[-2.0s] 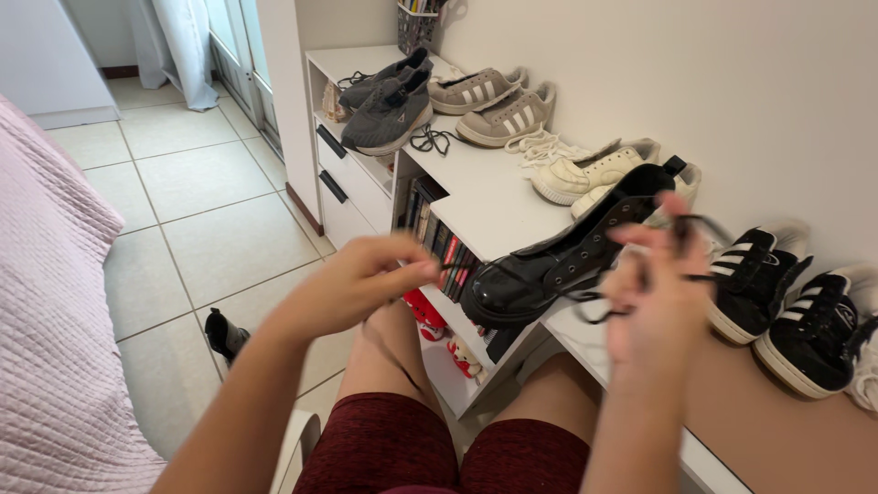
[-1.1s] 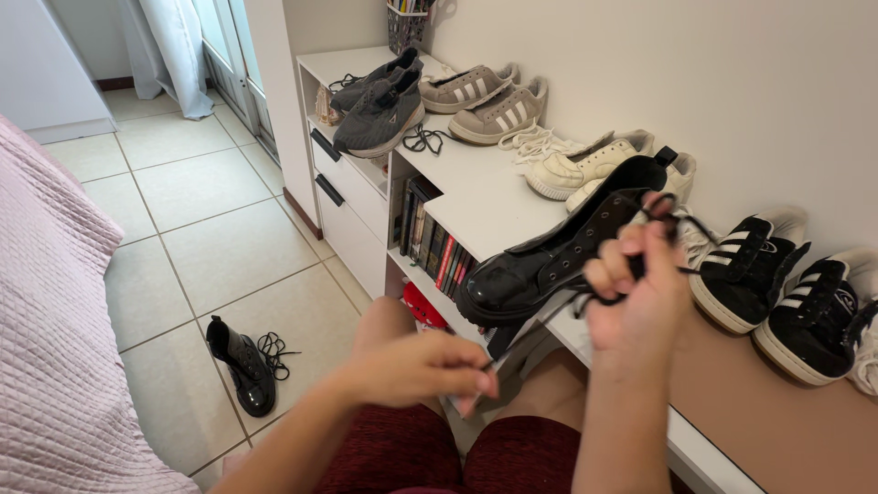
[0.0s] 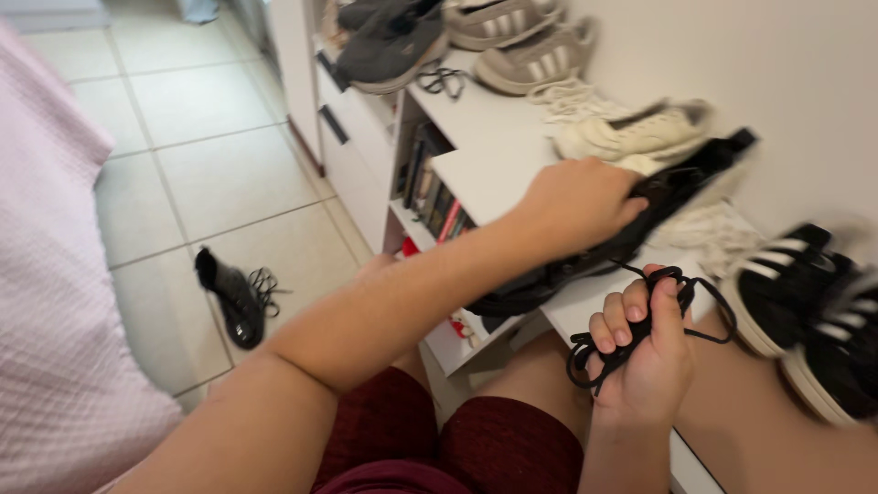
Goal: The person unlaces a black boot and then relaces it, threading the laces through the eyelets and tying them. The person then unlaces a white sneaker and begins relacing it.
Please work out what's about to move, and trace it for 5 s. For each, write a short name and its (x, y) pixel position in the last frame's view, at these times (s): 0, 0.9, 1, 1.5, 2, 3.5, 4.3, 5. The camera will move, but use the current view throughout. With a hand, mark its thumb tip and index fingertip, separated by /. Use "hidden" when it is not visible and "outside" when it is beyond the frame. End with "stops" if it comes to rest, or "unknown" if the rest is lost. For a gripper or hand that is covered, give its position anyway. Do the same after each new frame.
black leather boot: (615, 240) (169, 304) (163, 314) (177, 317) (186, 307) (165, 318) (165, 318) hidden
black boot lace: (639, 322) (238, 306) (224, 320) (209, 322) (208, 316) (141, 322) outside hidden
left hand: (651, 206)/(629, 187) (145, 286)/(147, 287) (141, 303)/(142, 301) (167, 316)/(160, 315) (184, 308)/(176, 309) (166, 318)/(157, 325) (215, 121)/(235, 137) (757, 277)/(776, 271)
right hand: (674, 280)/(650, 273) (240, 289)/(236, 292) (225, 305)/(220, 308) (212, 311)/(213, 311) (212, 311)/(214, 306) (207, 293)/(201, 318) (268, 155)/(251, 165) (543, 203)/(521, 199)

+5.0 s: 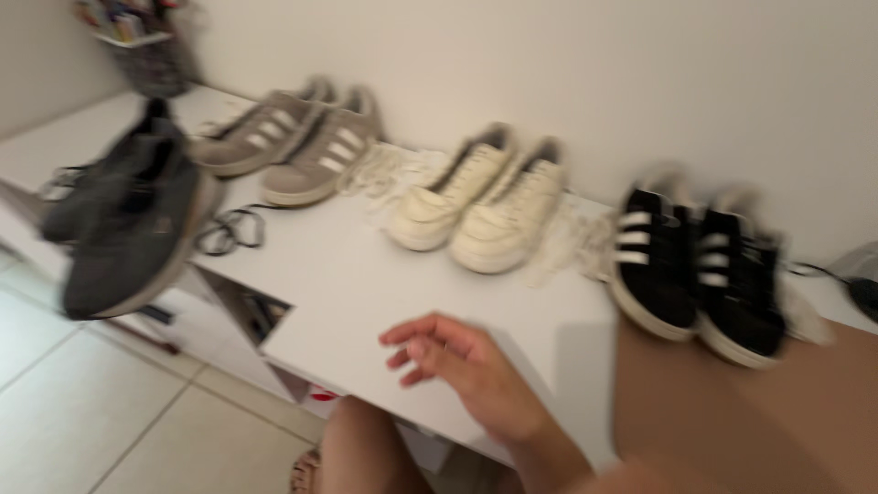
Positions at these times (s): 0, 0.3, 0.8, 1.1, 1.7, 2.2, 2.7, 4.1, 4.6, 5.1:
white sneaker: (447, 195) (447, 195) (434, 196) (427, 214) (410, 296) (424, 344) (398, 357) stops
white sneaker: (510, 210) (510, 210) (484, 229) (479, 225) (482, 298) (492, 317) (474, 337) (477, 222) stops
white shoelace: (409, 176) (409, 176) (409, 176) (409, 176) (409, 176) (409, 176) (409, 176) (397, 191) (377, 208) (363, 332)
left hand: (667, 485)/(680, 465) (550, 268)/(561, 251) (472, 227)/(446, 197) (462, 243)/(439, 231) (474, 386)/(448, 332) (447, 488)/(417, 351) outside/(398, 376) (378, 225)/(379, 213) (326, 231)/(328, 230) (320, 347)/(333, 326)
right hand: (417, 350)/(394, 348) (524, 248)/(525, 275) (671, 482)/outside (538, 285)/(532, 290) (488, 359)/(492, 341) (489, 432)/(498, 344) (465, 461)/(480, 391) (487, 291)/(466, 276) (492, 288)/(472, 274) (386, 318)/(375, 334)

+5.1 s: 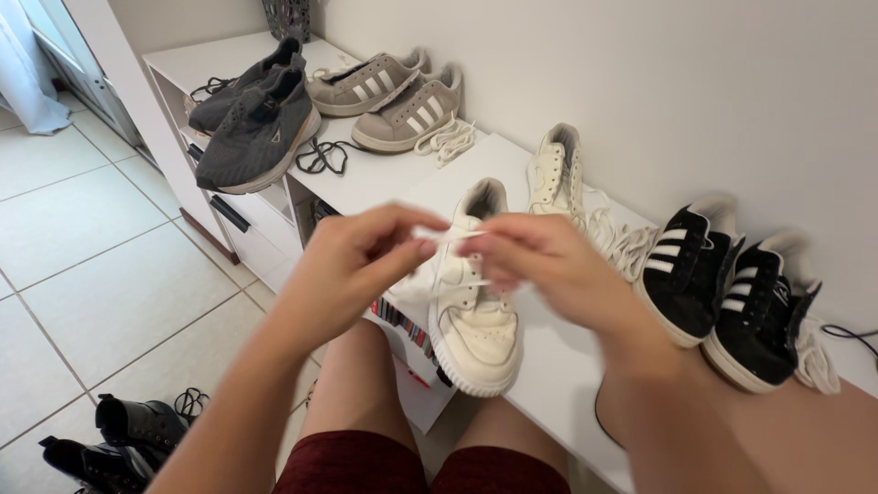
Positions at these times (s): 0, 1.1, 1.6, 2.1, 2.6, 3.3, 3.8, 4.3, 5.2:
white sneaker: (475, 295) (475, 295) (475, 295) (469, 275) (480, 294) (480, 285) stops
white shoelace: (447, 254) (419, 462) (440, 428) (436, 388) (460, 395) (492, 321) (499, 315) (463, 301) (471, 305)
left hand: (428, 247)/(436, 237) (380, 429)/(371, 421) (437, 406)/(433, 404) (443, 387)/(439, 379) (467, 379)/(462, 378) (488, 323)/(486, 321) (466, 306)/(469, 297) (458, 296)/(461, 270) (461, 294)/(471, 300)
right hand: (480, 240)/(463, 254) (508, 321)/(501, 289) (500, 388)/(505, 344) (451, 369)/(454, 325) (484, 364)/(482, 335) (519, 336)/(524, 295) (569, 302)/(554, 310) (471, 311)/(469, 290) (484, 304)/(481, 293)

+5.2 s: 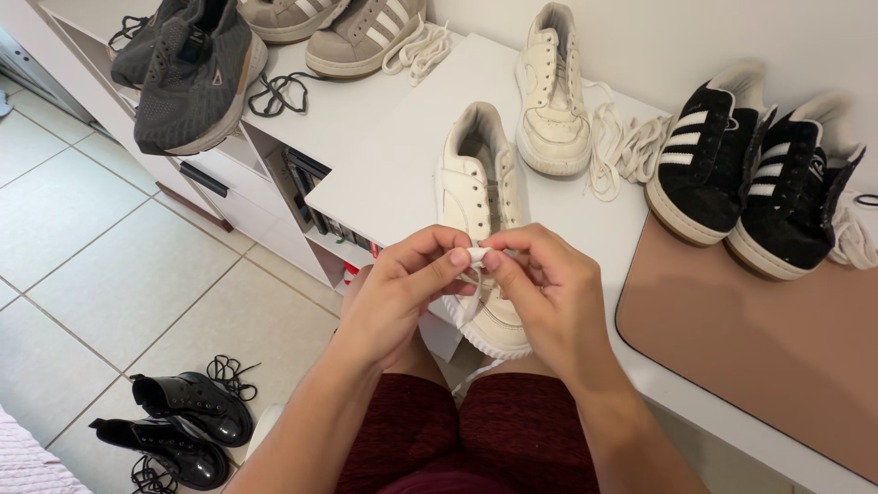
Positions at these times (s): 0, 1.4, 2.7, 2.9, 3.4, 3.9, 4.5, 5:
white shoelace: (475, 259) (505, 272) (392, 249) (542, 327) (573, 273) (564, 268) (549, 280) (533, 282)
left hand: (460, 252)/(473, 255) (502, 273)/(512, 285) outside outside (496, 268)/(499, 258) (503, 258)/(504, 250) stops
right hand: (488, 258)/(483, 246) (516, 302)/(503, 255) (614, 250)/(606, 245) (643, 168)/(633, 172) (552, 241)/(557, 233) (540, 251)/(537, 251) (526, 258)/(527, 256) (512, 265)/(527, 243)

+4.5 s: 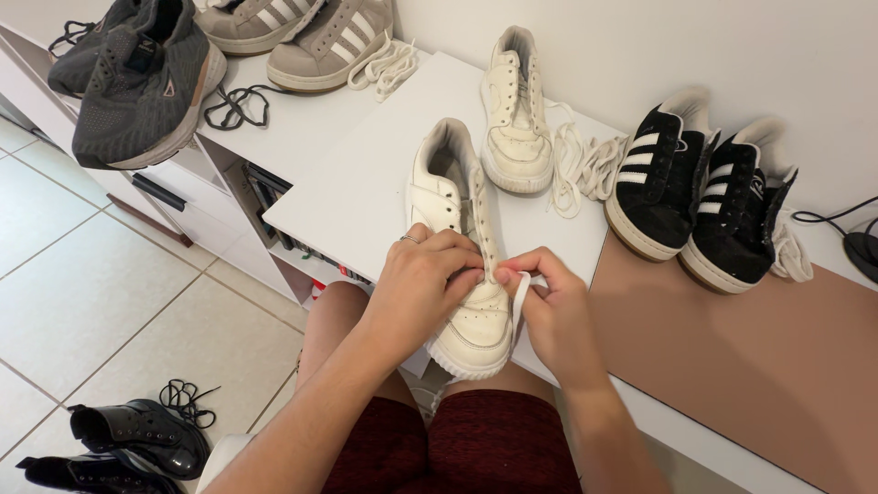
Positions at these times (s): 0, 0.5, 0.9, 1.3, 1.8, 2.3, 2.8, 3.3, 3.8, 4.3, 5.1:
white sneaker: (460, 244) (464, 247) (456, 267) (453, 262) (449, 267) (449, 267) (449, 267) (449, 267) (449, 267) (448, 262) (449, 260)
white shoelace: (521, 295) (506, 298) (469, 234) (480, 260) (495, 292) (514, 335) (494, 348) (427, 357) (412, 313) (429, 295) (432, 296)
left hand: (478, 275)/(476, 269) (480, 272)/(476, 265) (429, 153)/(418, 146) unknown
right hand: (499, 273)/(499, 271) (485, 280)/(500, 257) (469, 303)/(489, 250) (481, 303)/(496, 252) (503, 325)/(518, 279) (564, 292)/(533, 262) (576, 343)/(564, 312) (469, 355)/(474, 286) (546, 317)/(540, 310) (460, 295)/(459, 285) (460, 288)/(450, 272)

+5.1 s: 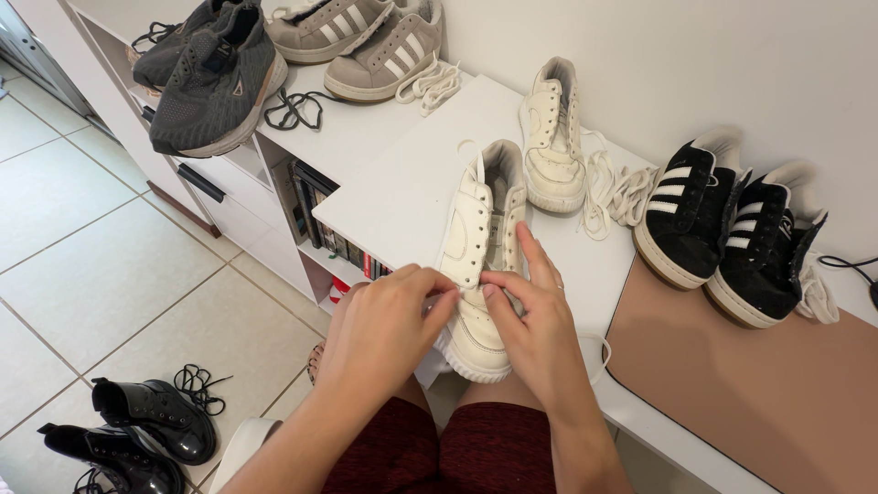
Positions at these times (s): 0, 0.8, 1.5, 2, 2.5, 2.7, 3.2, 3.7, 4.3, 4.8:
white sneaker: (484, 258) (484, 259) (483, 255) (481, 264) (477, 265) (480, 268) (478, 247) (495, 260) (491, 277) (485, 287)
white shoelace: (464, 291) (471, 283) (466, 283) (468, 294) (466, 293) (465, 289) (478, 323) (503, 300) (526, 265) (520, 270)
left hand: (451, 295)/(442, 293) (446, 284)/(440, 282) (454, 275)/(447, 276) (457, 285)/(450, 282) (458, 296)/(451, 289) (461, 303)/(455, 284) (458, 337)/(489, 282) (442, 302)/(445, 253) (403, 281)/(403, 234) (389, 268)/(405, 239)
right hand: (488, 288)/(479, 274) (484, 287)/(476, 275) (479, 284)/(475, 272) (474, 287)/(474, 280) (466, 289)/(465, 281) (466, 286)/(469, 280) (508, 242)/(495, 245) (634, 138)/(624, 132) (717, 173)/(718, 171) (559, 268)/(571, 244)

